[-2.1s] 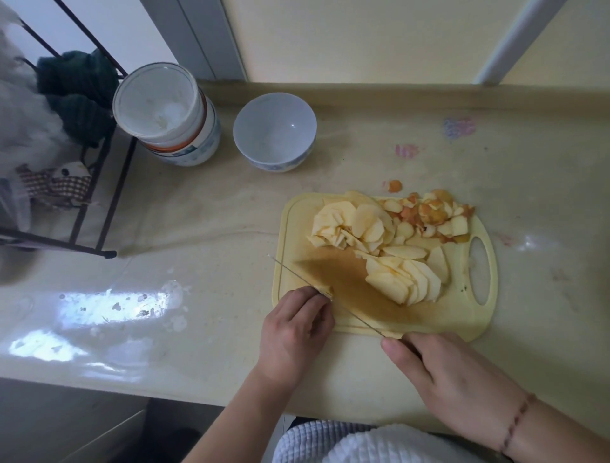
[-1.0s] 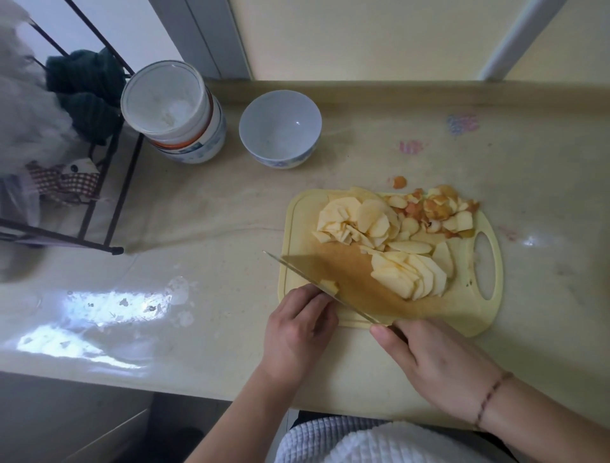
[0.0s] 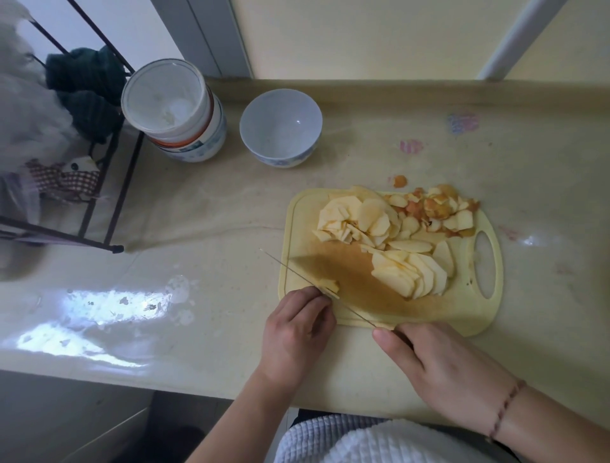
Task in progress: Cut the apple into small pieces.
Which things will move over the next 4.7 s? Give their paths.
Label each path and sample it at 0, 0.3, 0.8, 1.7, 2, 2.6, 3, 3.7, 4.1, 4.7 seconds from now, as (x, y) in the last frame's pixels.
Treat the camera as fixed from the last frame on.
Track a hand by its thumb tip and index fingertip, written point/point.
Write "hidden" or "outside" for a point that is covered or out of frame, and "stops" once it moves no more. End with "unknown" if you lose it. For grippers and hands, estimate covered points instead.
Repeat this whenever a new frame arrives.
cleaver with brown wooden handle: (331, 296) (329, 295) (325, 298) (326, 300) (324, 301) (319, 310) (328, 291) (420, 323) (419, 330) (418, 337)
small peeled apple piece: (327, 287) (327, 288) (327, 288) (329, 286) (329, 286) (329, 286) (329, 286) (384, 297) hidden hidden
left hand: (325, 300)/(327, 298) (326, 300)/(327, 298) (323, 303)/(325, 300) (322, 301)/(323, 302) (319, 306)/(322, 308) (314, 309)/(319, 307) (311, 308)/(316, 310) (389, 310)/(368, 302) (390, 287)/(369, 280) (400, 286)/(347, 230)
right hand: (379, 331)/(418, 367) (370, 326)/(408, 360) (373, 331)/(411, 366) (373, 338)/(415, 372) (367, 335)/(405, 369) (367, 345)/(407, 380) (374, 329)/(406, 364) (445, 369)/(463, 348) (445, 369)/(458, 337) (461, 384)/(470, 341)

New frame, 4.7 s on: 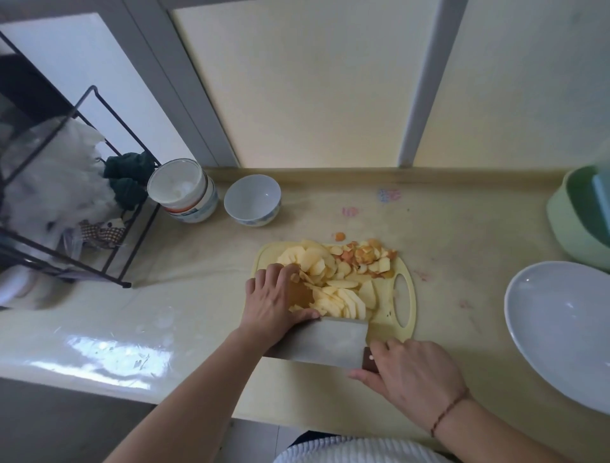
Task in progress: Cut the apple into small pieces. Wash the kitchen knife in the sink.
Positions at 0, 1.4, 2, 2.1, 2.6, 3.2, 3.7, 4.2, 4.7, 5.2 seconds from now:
cleaver with brown wooden handle: (324, 343) (332, 297) (313, 256) (315, 258) (104, 372) outside outside outside outside outside
left hand: (324, 310)/(294, 270) (296, 291)/(290, 288) (288, 276)/(285, 276) (282, 283)/(275, 294) (99, 399)/(100, 384) outside outside outside outside outside
right hand: (345, 374)/(369, 350) (352, 317)/(382, 326) (339, 287)/(361, 307) (343, 283)/(356, 308) (140, 349)/(165, 384) outside outside outside outside outside

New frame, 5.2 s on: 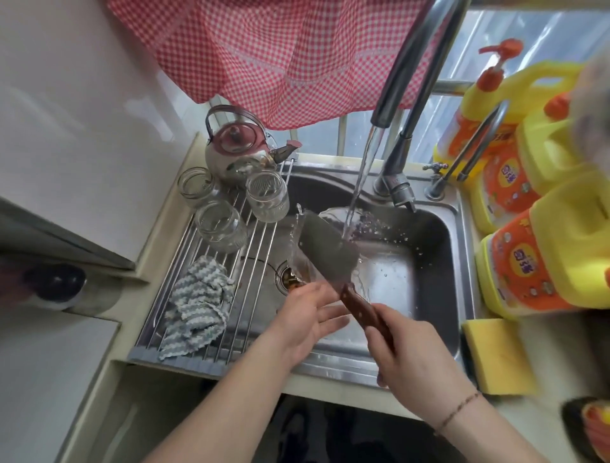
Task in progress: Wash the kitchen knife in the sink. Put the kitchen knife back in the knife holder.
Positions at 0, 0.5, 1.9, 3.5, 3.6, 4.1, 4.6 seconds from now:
cleaver with brown wooden handle: (331, 256) (343, 262) (333, 304) hidden hidden hidden hidden
left hand: (326, 285)/(342, 284) (372, 283)/(384, 284) (356, 332)/(374, 343) unknown
right hand: (369, 320)/(359, 315) (418, 324)/(391, 293) (356, 350)/(344, 357) unknown

